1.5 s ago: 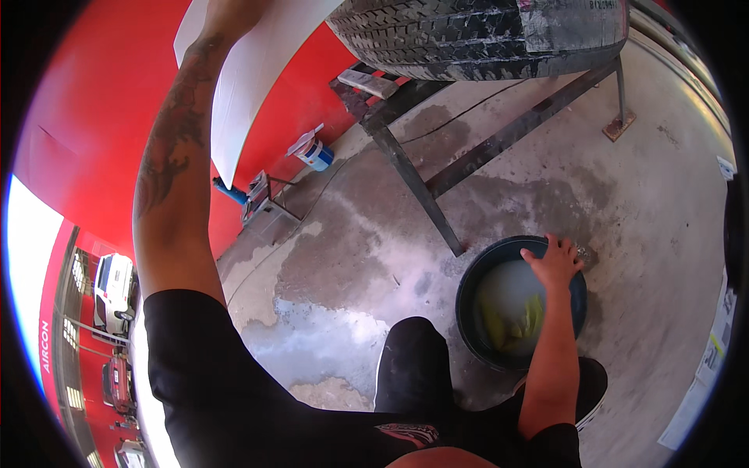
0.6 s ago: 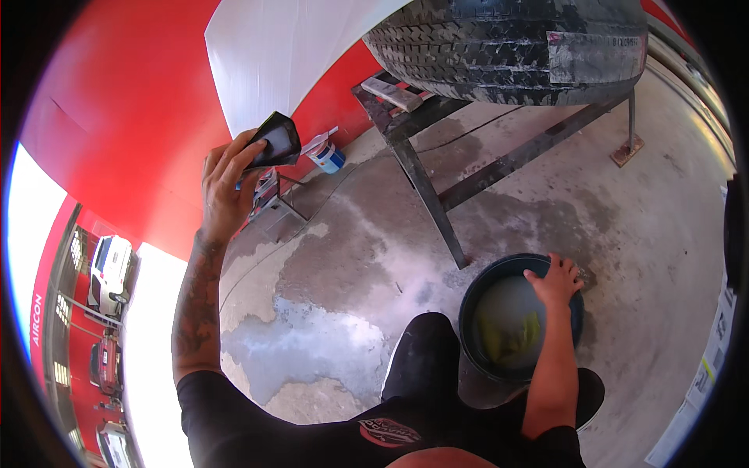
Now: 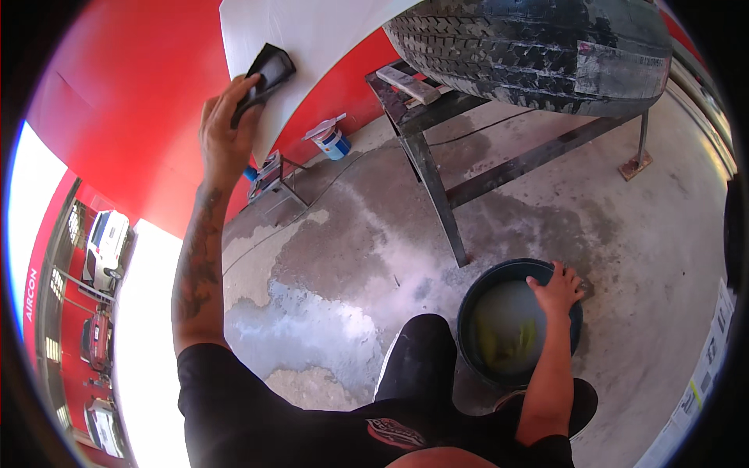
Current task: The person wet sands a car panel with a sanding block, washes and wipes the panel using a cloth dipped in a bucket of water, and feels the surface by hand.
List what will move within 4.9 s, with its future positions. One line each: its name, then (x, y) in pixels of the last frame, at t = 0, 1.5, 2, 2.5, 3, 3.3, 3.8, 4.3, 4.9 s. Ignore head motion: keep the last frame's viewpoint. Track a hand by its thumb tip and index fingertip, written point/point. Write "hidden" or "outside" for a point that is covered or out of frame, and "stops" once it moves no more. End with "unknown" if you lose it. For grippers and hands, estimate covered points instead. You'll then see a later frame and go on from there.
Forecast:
black sanding block with sandpaper: (263, 80) (291, 96) outside (297, 121) (252, 227) (272, 324) (482, 307) (510, 302) (509, 305)
yellow-green cloth: (504, 340) (504, 340) (504, 340) (504, 340) (504, 340) (495, 341) (522, 302) (530, 289) outside
left hand: (253, 107)/(255, 76) (269, 109)/(289, 78) outside outside (243, 254)/(244, 234) (275, 329)/(264, 316) (480, 302)/(483, 292) (506, 316)/(511, 293) (504, 323)/(509, 300)
right hand: (532, 282)/(557, 265) (528, 279)/(556, 266) (528, 276)/(554, 265) (529, 278)/(552, 264) (496, 316)/(513, 304) (490, 345)/(498, 343) (528, 284)/(527, 281) (533, 281)/(541, 266) outside

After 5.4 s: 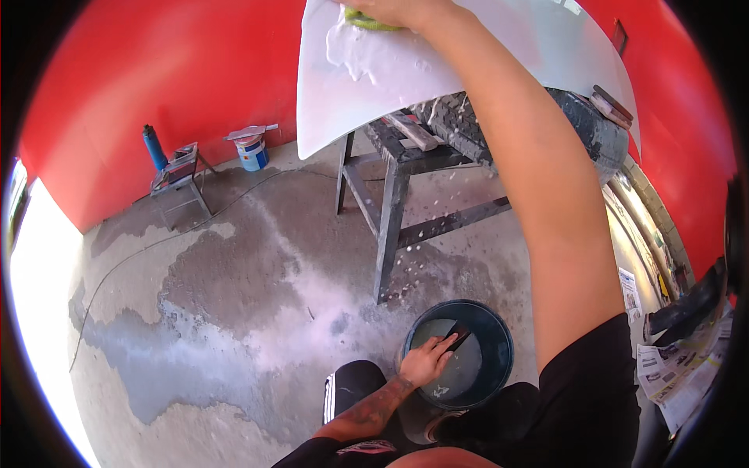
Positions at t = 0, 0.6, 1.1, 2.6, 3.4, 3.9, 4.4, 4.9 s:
black sanding block with sandpaper: (453, 339) (451, 339) (454, 339) (444, 334) (370, 318) stops
yellow-green cloth: (370, 18) (424, 41) (473, 51) (466, 351) stops
right hand: outside (425, 34)/(429, 11) (460, 60)/(475, 44) (435, 334)/(440, 328) (372, 337)/(364, 326) (369, 334)/(363, 326) (371, 338)/(368, 326) (373, 333)/(370, 325)

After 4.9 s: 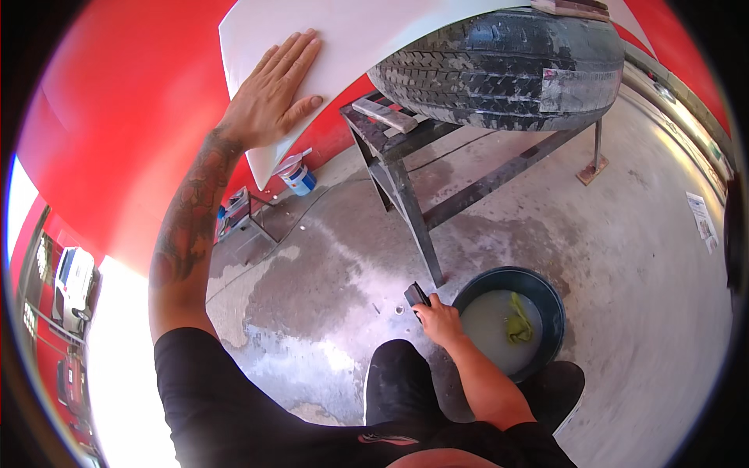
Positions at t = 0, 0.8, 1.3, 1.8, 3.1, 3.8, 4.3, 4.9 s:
left hand: (322, 98)/(316, 39) (313, 70)/(290, 24) outside (359, 84)/(334, 27) unknown

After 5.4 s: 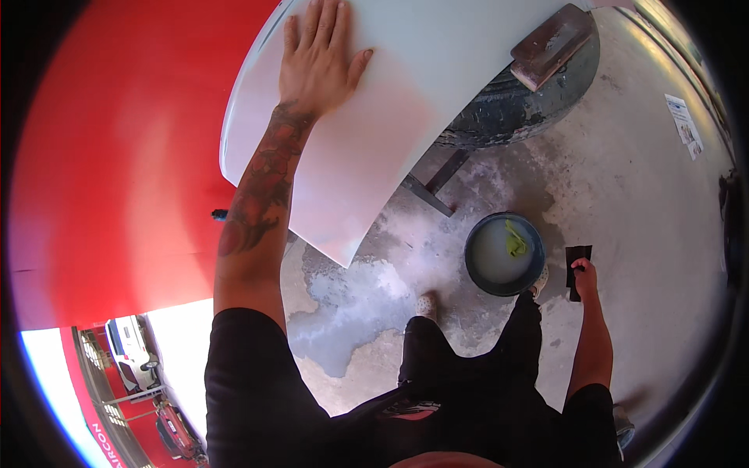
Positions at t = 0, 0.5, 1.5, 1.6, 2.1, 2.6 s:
black sanding block with sandpaper: (577, 267) (494, 431) (453, 436) (456, 437) (470, 433) (482, 432)
left hand: (369, 48)/outside (365, 230)/(367, 192) (421, 135)/(421, 85) (410, 152)/(410, 104) unknown
right hand: (575, 272)/(574, 267) (495, 430)/(497, 425) (453, 432)/(460, 436) (456, 431)/(463, 434) (470, 428)/(479, 430) (479, 426)/(489, 427)

